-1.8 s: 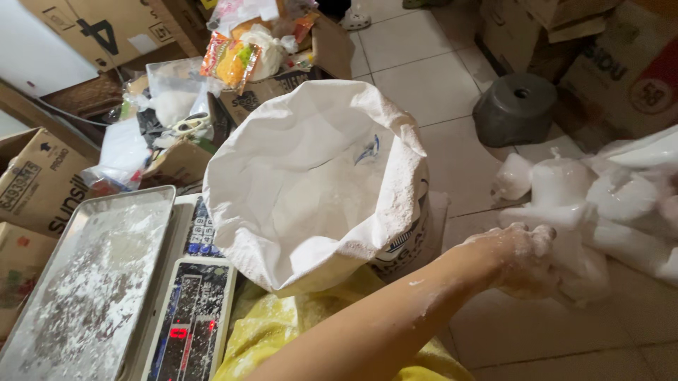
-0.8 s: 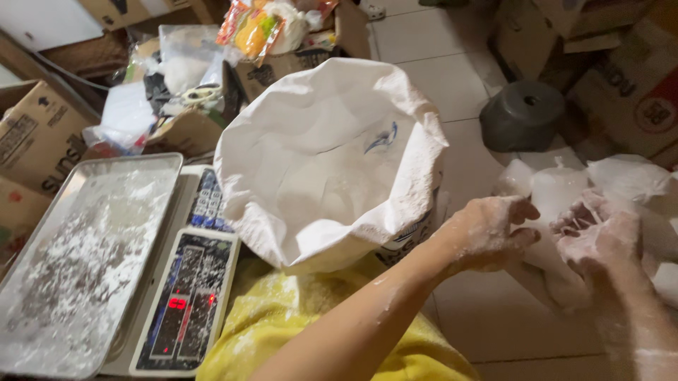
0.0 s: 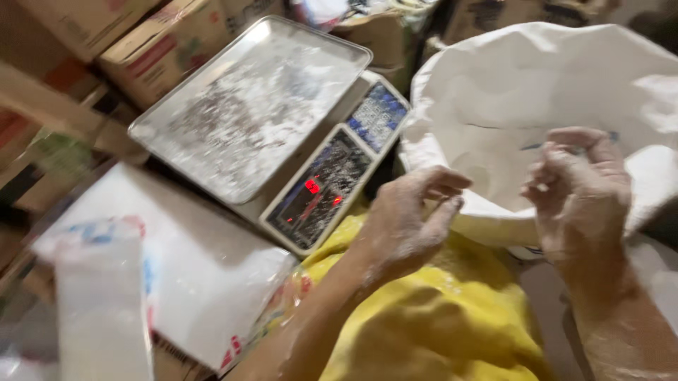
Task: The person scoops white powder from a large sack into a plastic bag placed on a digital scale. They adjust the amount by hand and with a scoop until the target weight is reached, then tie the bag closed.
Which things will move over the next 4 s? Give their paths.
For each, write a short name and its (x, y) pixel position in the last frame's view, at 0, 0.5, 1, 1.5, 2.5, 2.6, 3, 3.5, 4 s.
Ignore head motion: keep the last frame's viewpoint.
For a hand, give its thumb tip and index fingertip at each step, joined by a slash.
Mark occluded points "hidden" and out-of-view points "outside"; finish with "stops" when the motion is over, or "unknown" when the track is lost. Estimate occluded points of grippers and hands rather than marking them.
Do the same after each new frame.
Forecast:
clear plastic bag: hidden hidden hidden hidden hidden hidden (50, 372) outside (23, 238)
narrow pack of plastic bags: (103, 307) (103, 307) (99, 342) (99, 276) (86, 312) stops
left hand: (459, 198)/(465, 184) (128, 256)/(68, 243) (79, 283)/(44, 301) (33, 278)/(31, 281) (48, 354)/(31, 357) (42, 359)/(28, 361) (4, 369)/(15, 365) outside outside/(28, 225)
right hand: (554, 152)/(559, 137) (214, 233)/(209, 225) (125, 265)/(138, 238) (109, 256)/(88, 217) (48, 310)/(30, 287) (41, 322)/(26, 298) outside outside (85, 215)/(96, 192)

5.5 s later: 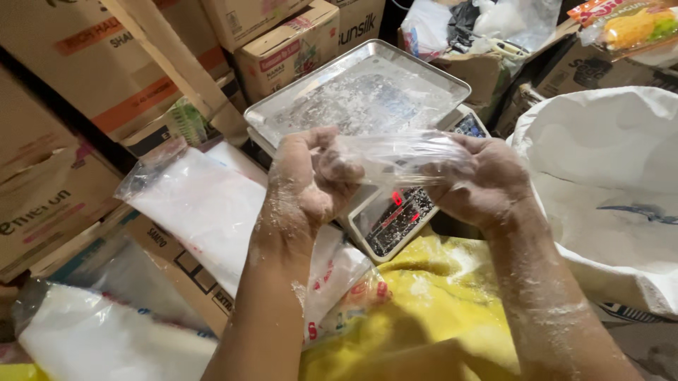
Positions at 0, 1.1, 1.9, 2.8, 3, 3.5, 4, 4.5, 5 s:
clear plastic bag: (394, 169) (491, 170) (576, 176) (559, 152) (556, 152) (555, 153) (540, 152) (539, 153) (542, 160)
translucent plastic scoop: hidden hidden (593, 223) hidden hidden hidden (554, 211) (544, 213) (562, 217)
left hand: (334, 118)/(332, 132) (488, 164)/(495, 143) (562, 160)/(559, 139) (523, 142)/(534, 112) (519, 143)/(530, 115) (515, 145)/(527, 120) (503, 143)/(516, 113) (501, 146)/(515, 116) (514, 146)/(527, 123)
right hand: (447, 135)/(422, 123) (500, 194)/(486, 152) (583, 204)/(572, 184) (541, 200)/(569, 169) (524, 204)/(543, 175) (555, 196)/(551, 197) (562, 208)/(552, 198) (547, 203)/(542, 205) (592, 202)/(587, 211)

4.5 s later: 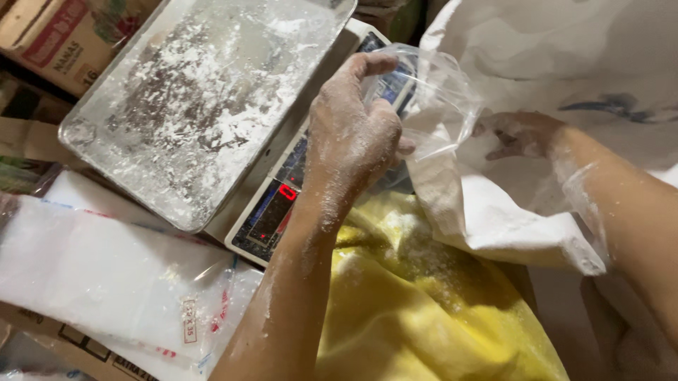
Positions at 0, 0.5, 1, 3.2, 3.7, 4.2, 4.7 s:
clear plastic bag: (429, 111) (435, 121) (467, 143) (504, 141) (482, 124) (477, 123) (467, 128)
translucent plastic scoop: (482, 138) (498, 144) (584, 101) (659, 53) (551, 115) (530, 159) (558, 150)
left hand: (374, 115)/(390, 57) (391, 113)/(406, 66) (465, 92)/(462, 89) (499, 116)/(496, 56) (465, 111)/(467, 44) (447, 116)/(450, 51) (433, 120)/(435, 52)
right hand: (483, 127)/(479, 127) (529, 121)/(524, 131) (677, 78)/outside (648, 91)/outside (546, 153)/(536, 101) (528, 183)/(543, 172) (614, 110)/(609, 118)

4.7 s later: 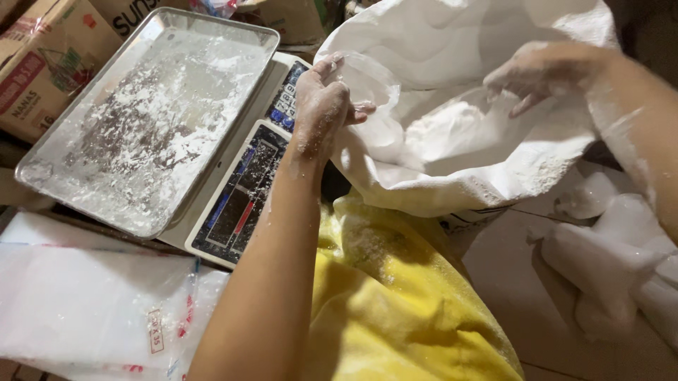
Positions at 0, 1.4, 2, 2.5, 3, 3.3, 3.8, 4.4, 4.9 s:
clear plastic bag: (373, 111) (394, 112) (387, 111) (386, 113) (401, 118) (414, 102) outside outside (70, 23)
translucent plastic scoop: (461, 127) (428, 47) (454, 56) (474, 63) hidden hidden hidden hidden hidden
left hand: (342, 107)/(336, 56) (382, 71)/(382, 33) (374, 71)/(375, 29) (368, 86)/(365, 39) (379, 93)/(381, 67) (386, 77)/(385, 79) outside outside outside
right hand: (488, 87)/(491, 96) (421, 23)/outside unknown

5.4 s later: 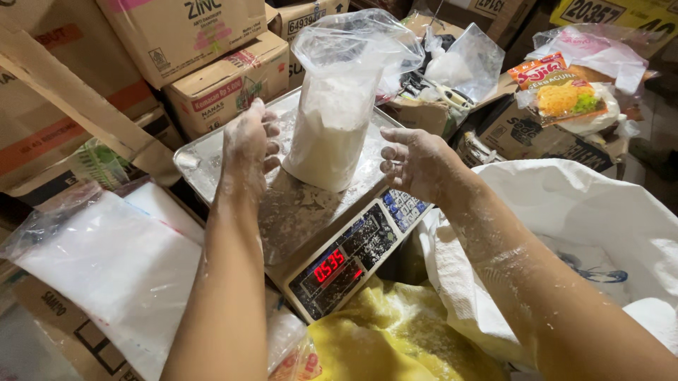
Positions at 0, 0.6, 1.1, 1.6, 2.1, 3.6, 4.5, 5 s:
blue plastic spoon: (591, 270) (591, 270) (591, 270) (591, 270) (591, 270) (591, 270) (554, 244) (548, 276)
left hand: (259, 103)/(276, 120) (336, 200)/(342, 206) (411, 274)/(398, 239) (424, 257)/(416, 228) (422, 253)/(410, 235) (552, 237)/(564, 224) (544, 250)/(527, 230) (549, 252)/(542, 238)
right hand: (386, 132)/(388, 138) (405, 205)/(400, 210) (430, 245)/(385, 243) (437, 237)/(408, 232) (433, 232)/(413, 226) (529, 257)/(518, 253) (576, 279)/(565, 274) (561, 287)/(552, 280)

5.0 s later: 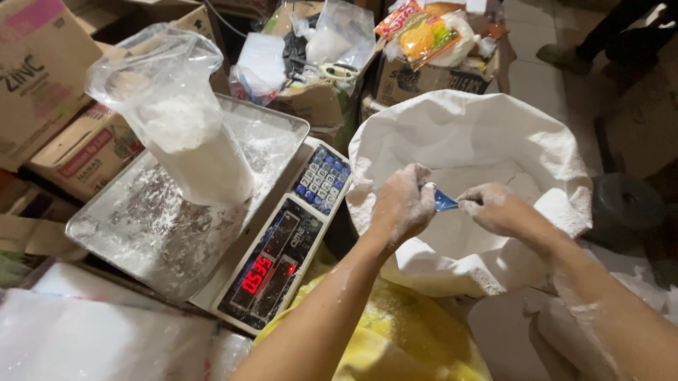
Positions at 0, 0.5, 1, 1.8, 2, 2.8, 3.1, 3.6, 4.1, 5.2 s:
blue plastic spoon: (445, 201) (249, 49) (99, 78) (156, 78) (146, 76) (373, 92) (480, 170) (472, 190) (463, 205) (463, 205)
left hand: (430, 182)/(425, 171) (266, 140)/(240, 115) (189, 138)/(109, 124) (284, 176)/(198, 155) (304, 180)/(247, 147) (327, 148)/(360, 133) (381, 161)/(400, 160) (407, 165)/(413, 164) (352, 154)/(351, 147) (350, 169)/(354, 163)
right hand: (465, 205)/(459, 201) (339, 58)/(339, 47) (190, 65)/(179, 60) (239, 55)/(249, 51) (244, 54)/(252, 56) (453, 92)/(453, 106) (525, 174)/(516, 178) (485, 206)/(484, 205) (465, 186)/(464, 181) (452, 221)/(447, 208)

